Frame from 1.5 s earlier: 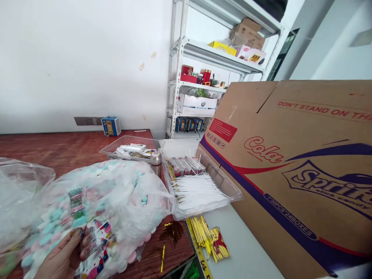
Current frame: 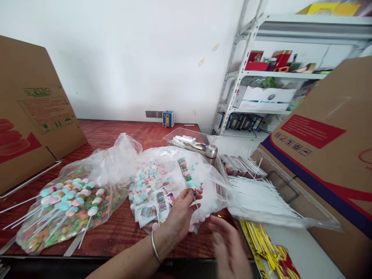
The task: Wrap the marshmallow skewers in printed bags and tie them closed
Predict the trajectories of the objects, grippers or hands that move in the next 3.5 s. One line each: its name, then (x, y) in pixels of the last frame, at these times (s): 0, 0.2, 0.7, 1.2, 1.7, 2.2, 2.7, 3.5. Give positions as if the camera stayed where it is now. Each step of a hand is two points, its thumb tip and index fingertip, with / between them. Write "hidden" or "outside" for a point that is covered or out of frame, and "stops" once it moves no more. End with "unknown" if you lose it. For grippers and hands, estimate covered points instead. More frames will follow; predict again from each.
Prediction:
marshmallow skewer in a printed wrapper: (187, 174) (186, 186) (172, 193) (171, 193) (164, 193) (171, 208) (188, 217) (185, 200)
gold twist tie: hidden hidden hidden hidden hidden (215, 232) (178, 218) (176, 209)
left hand: (193, 188)/(196, 192) (193, 203)/(197, 200) (175, 213)/(181, 211) (175, 214)/(182, 209) (168, 208)/(167, 208) (165, 209)/(167, 216) (173, 220)/(177, 225) (178, 210)/(176, 210)
right hand: (204, 225)/(205, 212) (190, 208)/(187, 205) (175, 212)/(173, 228) (176, 216)/(171, 221) (211, 249)/(208, 251) (214, 236)/(213, 243) (180, 220)/(178, 228) (178, 211)/(180, 213)

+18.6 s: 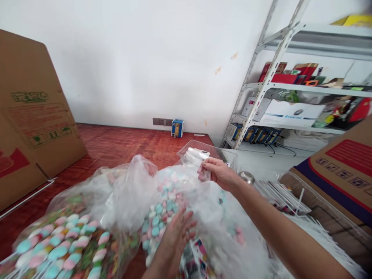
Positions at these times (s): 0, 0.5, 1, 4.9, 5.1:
small clear plastic bag: (198, 164) outside outside (161, 264) outside
left hand: (182, 213)/(186, 207) outside/(168, 278) (158, 272)/(153, 270) (151, 241)/(150, 244) (150, 250)/(152, 246)
right hand: (200, 162)/(200, 168) (216, 265)/(209, 267) outside (175, 239)/(174, 238) (169, 268)/(168, 254)

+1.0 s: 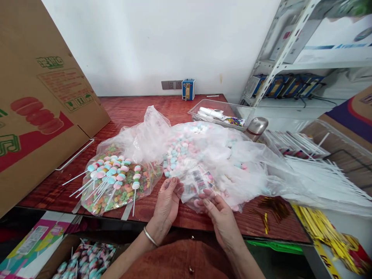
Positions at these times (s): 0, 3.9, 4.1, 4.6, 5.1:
small clear plastic bag: (194, 186) (179, 180) (181, 187) (176, 188) (178, 191)
left hand: (177, 180)/(173, 181) (170, 167)/(170, 169) (170, 172)/(171, 170) (171, 191)/(173, 174) (164, 180)/(170, 180)
right hand: (208, 197)/(207, 191) (188, 167)/(188, 167) (185, 181)/(184, 175) (176, 198)/(177, 177) (205, 175)/(204, 173)

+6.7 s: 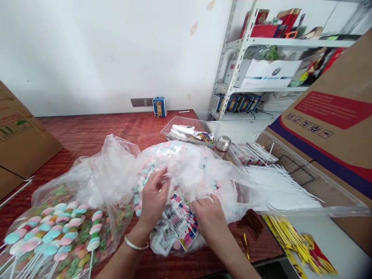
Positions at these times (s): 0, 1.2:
left hand: (168, 181)/(168, 169) (169, 237)/(176, 236)
right hand: (198, 207)/(195, 209) (187, 230)/(190, 230)

